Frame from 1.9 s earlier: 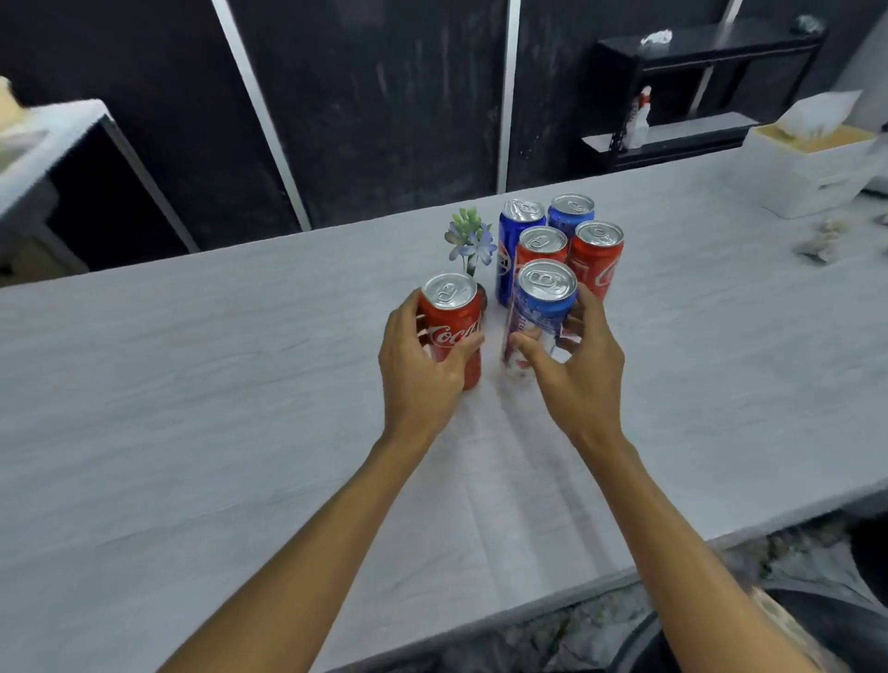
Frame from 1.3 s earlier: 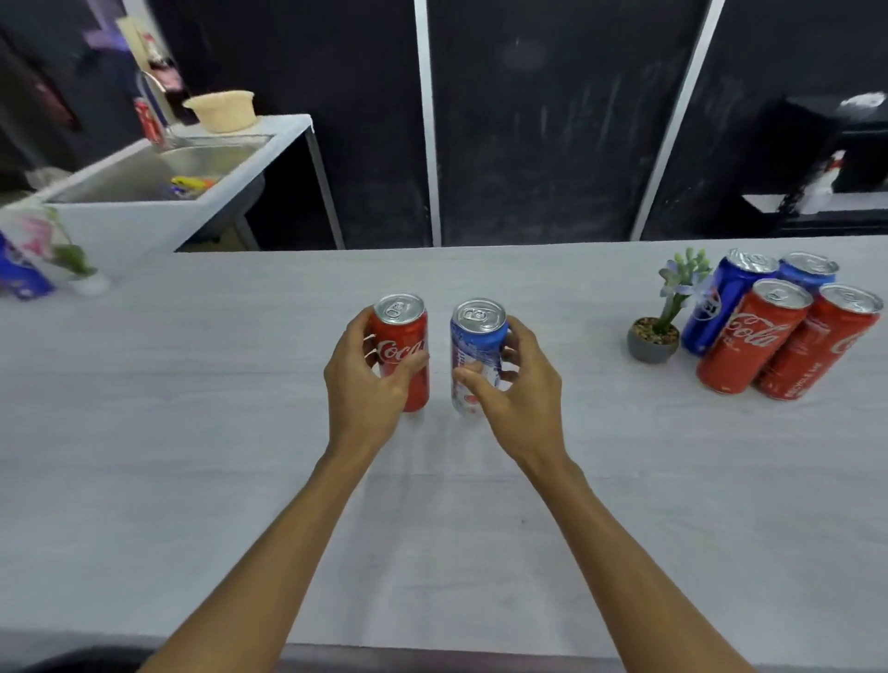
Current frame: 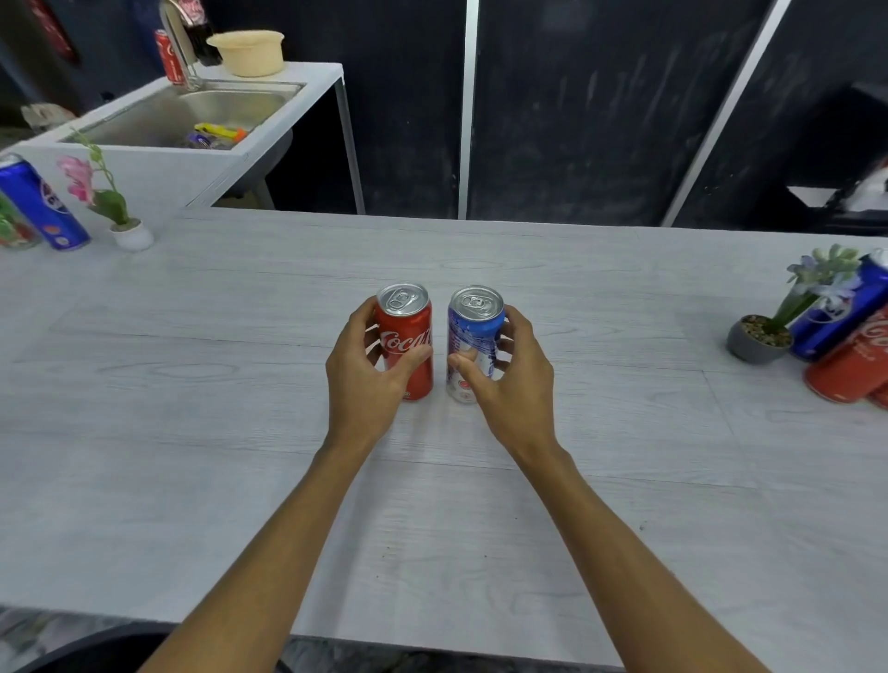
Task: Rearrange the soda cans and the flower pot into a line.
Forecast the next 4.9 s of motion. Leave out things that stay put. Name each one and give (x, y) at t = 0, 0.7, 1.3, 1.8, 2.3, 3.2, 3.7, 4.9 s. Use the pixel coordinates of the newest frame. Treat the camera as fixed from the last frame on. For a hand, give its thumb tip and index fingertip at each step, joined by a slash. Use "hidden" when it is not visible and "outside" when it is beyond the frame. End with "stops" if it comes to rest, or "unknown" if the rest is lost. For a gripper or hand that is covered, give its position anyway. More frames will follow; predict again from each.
red Coca-Cola can: (852, 361) (852, 361) (852, 361) (852, 361) (852, 361) (864, 345) (862, 347) (563, 345)
red Coca-Cola can: (880, 395) (880, 395) (880, 395) (880, 395) (880, 395) outside outside (635, 346)
left hand: (426, 346)/(379, 297) (431, 348)/(381, 297) (456, 433)/(407, 377) (600, 496)/(573, 417) (757, 486)/(742, 415) outside/(875, 296) outside/(874, 303) (608, 352)/(557, 309)
right hand: (449, 353)/(495, 300) (451, 357)/(499, 305) (500, 448)/(519, 392) (618, 485)/(635, 430) (793, 492)/(813, 446) outside outside (631, 356)/(677, 308)

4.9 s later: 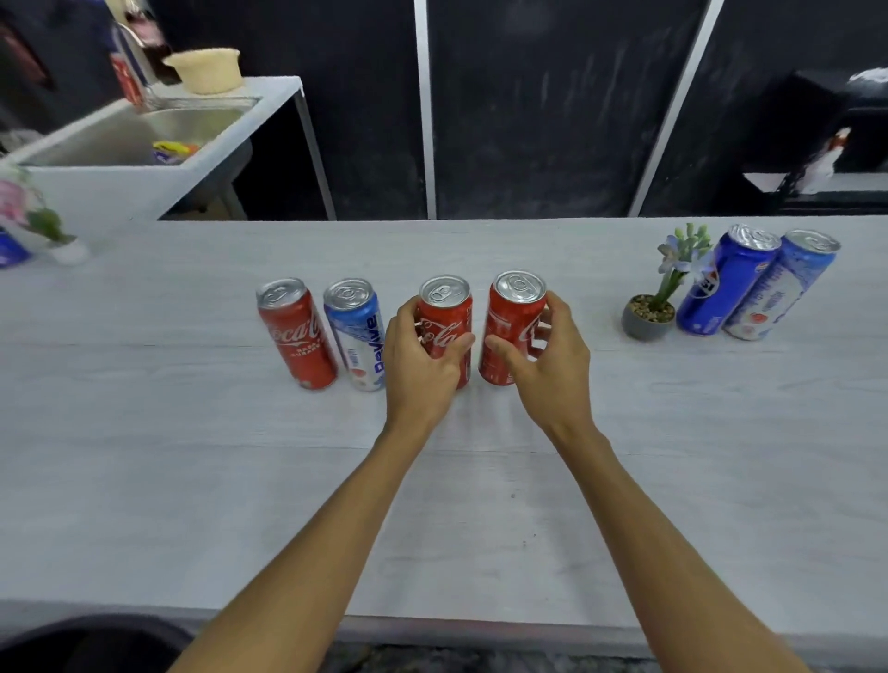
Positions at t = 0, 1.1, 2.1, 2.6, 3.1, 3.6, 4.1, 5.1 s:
red Coca-Cola can: (445, 330) (428, 327) stops
red Coca-Cola can: (512, 327) (487, 328) stops
dark blue Pepsi can: (726, 280) (726, 280) (726, 280) (726, 280) (726, 280) (726, 280) (720, 273) (744, 292)
blue and white Revive can: (780, 286) (780, 286) (780, 286) (780, 286) (780, 286) (780, 286) (780, 286) (821, 308)
left hand: (472, 332)/(427, 296) (448, 334)/(401, 293) (450, 393)/(413, 355) (568, 444)/(552, 388) (674, 430)/(668, 371) (725, 365)/(710, 292) (768, 304)/(711, 247) (793, 305)/(742, 256)
right hand: (490, 335)/(534, 289) (461, 336)/(507, 295) (486, 374)/(516, 337) (574, 427)/(600, 386) (688, 431)/(723, 390) (767, 361)/(826, 330) (783, 284)/(843, 260) (802, 301)/(832, 282)

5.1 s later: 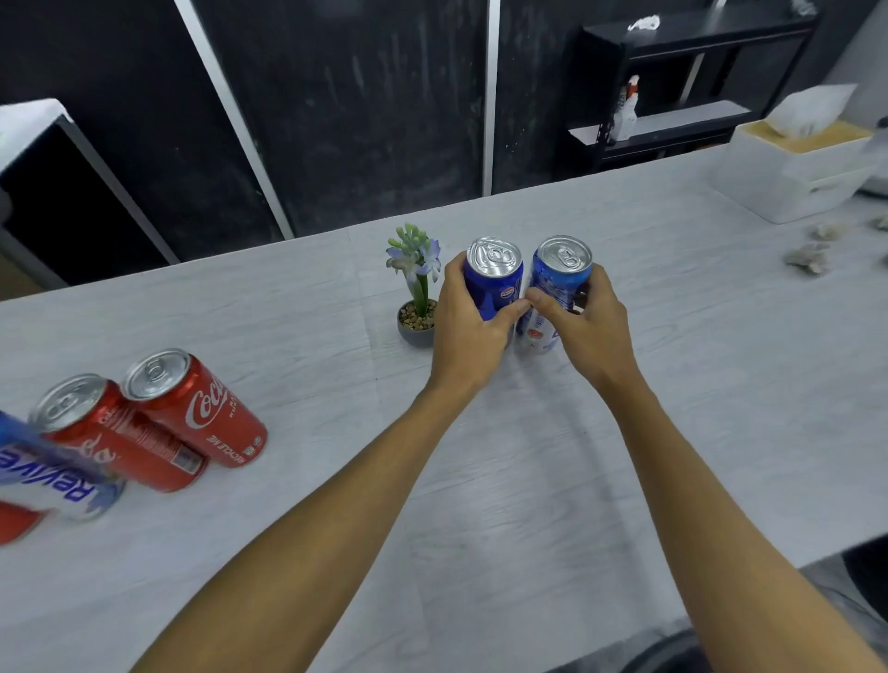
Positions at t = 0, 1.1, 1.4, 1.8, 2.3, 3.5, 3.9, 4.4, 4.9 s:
dark blue Pepsi can: (493, 287) (285, 389) (281, 386) (280, 383) (280, 391) stops
blue and white Revive can: (554, 293) (346, 380) (345, 378) (348, 374) stops
small gray pot with blue flowers: (419, 307) (419, 307) (419, 307) (419, 307) (419, 307) (419, 307) (419, 305) (434, 311) (437, 366)
left hand: (525, 297)/(474, 253) (316, 390)/(253, 348) (311, 387)/(246, 344) (311, 389)/(240, 343) (320, 469)/(247, 418) (467, 455)/(451, 397) (467, 452)/(453, 396) (467, 454)/(452, 398) (398, 519)/(393, 452)
right hand: (532, 291)/(559, 262) (312, 385)/(345, 345) (309, 383)/(342, 343) (314, 383)/(353, 334) (382, 410)/(420, 357) (411, 345)/(442, 292) (403, 341)/(429, 298) (414, 347)/(441, 307) (413, 406)/(443, 357)

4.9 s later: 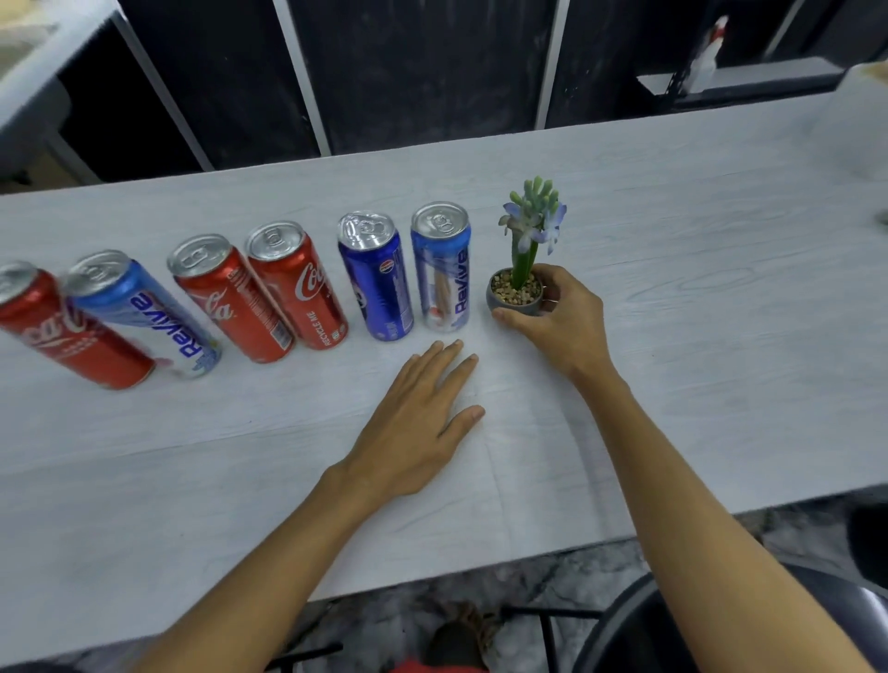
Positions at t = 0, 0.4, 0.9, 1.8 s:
small gray pot with blue flowers: (519, 276) (454, 342) (276, 379) (263, 367)
left hand: (479, 405)/(473, 349) (344, 453)/(342, 389) (183, 468)/(171, 410) (188, 470)/(175, 413)
right hand: (492, 312)/(523, 270) (430, 380)/(465, 328) (259, 421)/(303, 357) (244, 410)/(293, 343)

